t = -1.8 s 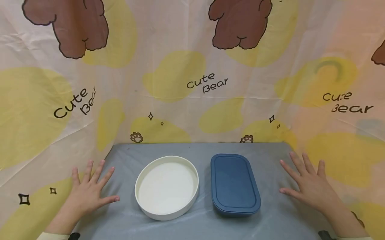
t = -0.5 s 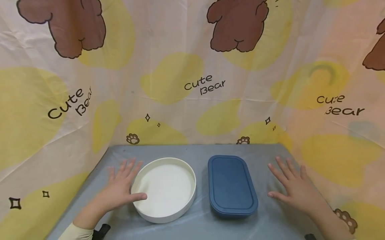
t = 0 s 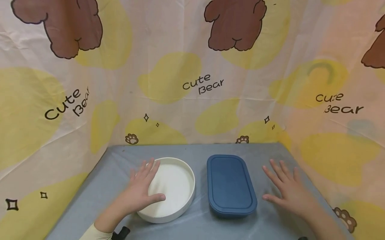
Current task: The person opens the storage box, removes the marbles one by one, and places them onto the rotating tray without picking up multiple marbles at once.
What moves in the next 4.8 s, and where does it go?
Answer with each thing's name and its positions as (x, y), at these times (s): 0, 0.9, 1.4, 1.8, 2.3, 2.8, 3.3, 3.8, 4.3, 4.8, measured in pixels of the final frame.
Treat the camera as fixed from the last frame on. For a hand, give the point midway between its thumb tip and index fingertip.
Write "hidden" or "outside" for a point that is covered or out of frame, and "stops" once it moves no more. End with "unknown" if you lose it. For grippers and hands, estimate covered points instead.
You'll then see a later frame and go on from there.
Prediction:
left hand: (160, 179) (196, 184) (211, 192) (213, 196) (213, 197) (212, 196) (212, 196) (212, 198) (216, 196) (218, 197)
right hand: (261, 183) (252, 188) (246, 193) (240, 196) (232, 200) (227, 207) (226, 210) (228, 210) (227, 210) (236, 198)

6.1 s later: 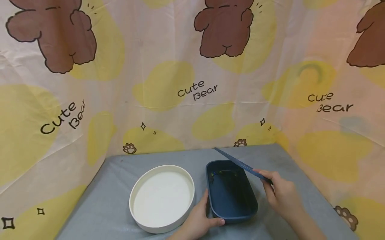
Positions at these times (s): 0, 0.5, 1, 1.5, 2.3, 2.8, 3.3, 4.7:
blue storage box lid: (244, 166) (257, 163) (267, 168) (272, 173) (282, 178) (284, 182) (283, 188) (280, 194)
right hand: (259, 176) (274, 174) (284, 175) (294, 181) (305, 191) (310, 196) (302, 200) (301, 212)

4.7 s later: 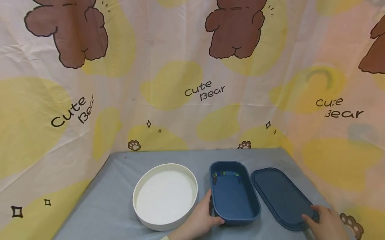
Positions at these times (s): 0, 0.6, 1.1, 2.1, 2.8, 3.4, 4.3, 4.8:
left hand: (218, 204) (217, 203) (217, 204) (192, 191) (144, 191) (132, 193) (135, 199) (137, 200)
right hand: (305, 217) (272, 188) (257, 178) (237, 169) (226, 170) (221, 171) (218, 170) (215, 176)

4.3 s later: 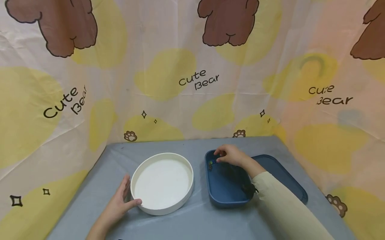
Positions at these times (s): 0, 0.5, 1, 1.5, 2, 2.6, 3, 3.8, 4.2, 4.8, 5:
glass marble: (210, 169) (210, 169) (210, 170) (211, 171) (209, 167) (208, 161) (198, 155) (176, 154) (165, 161) (159, 166) (157, 181)
right hand: (213, 159) (210, 164) (209, 170) (209, 171) (208, 168) (206, 162) (196, 156) (174, 156) (164, 163) (160, 166) (159, 166)

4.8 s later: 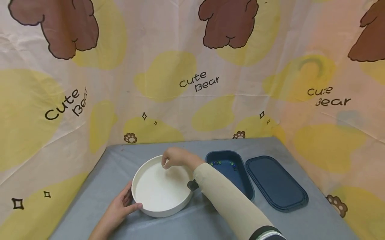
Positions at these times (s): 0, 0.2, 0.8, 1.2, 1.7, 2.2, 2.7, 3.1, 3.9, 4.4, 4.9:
glass marble: (164, 167) (166, 204) stops
glass marble: hidden hidden hidden hidden hidden hidden (212, 168) (211, 169) (212, 163) (211, 157) (207, 154)
right hand: (161, 168) (160, 168) (174, 158) (192, 155) (205, 160) (210, 169) (210, 170) (208, 169) (208, 164) (208, 158) (204, 155)

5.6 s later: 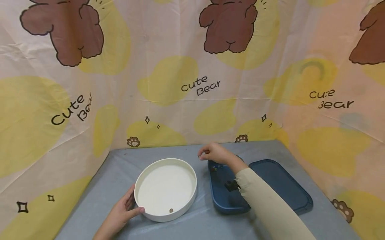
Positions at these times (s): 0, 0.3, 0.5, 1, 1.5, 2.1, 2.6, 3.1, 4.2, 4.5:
glass marble: (200, 157) (194, 158) (189, 158) (175, 161) (168, 164) (169, 179) stops
right hand: (196, 158) (191, 158) (186, 158) (173, 163) (167, 165) (170, 163) (185, 159) (198, 160) (210, 164) (211, 166)

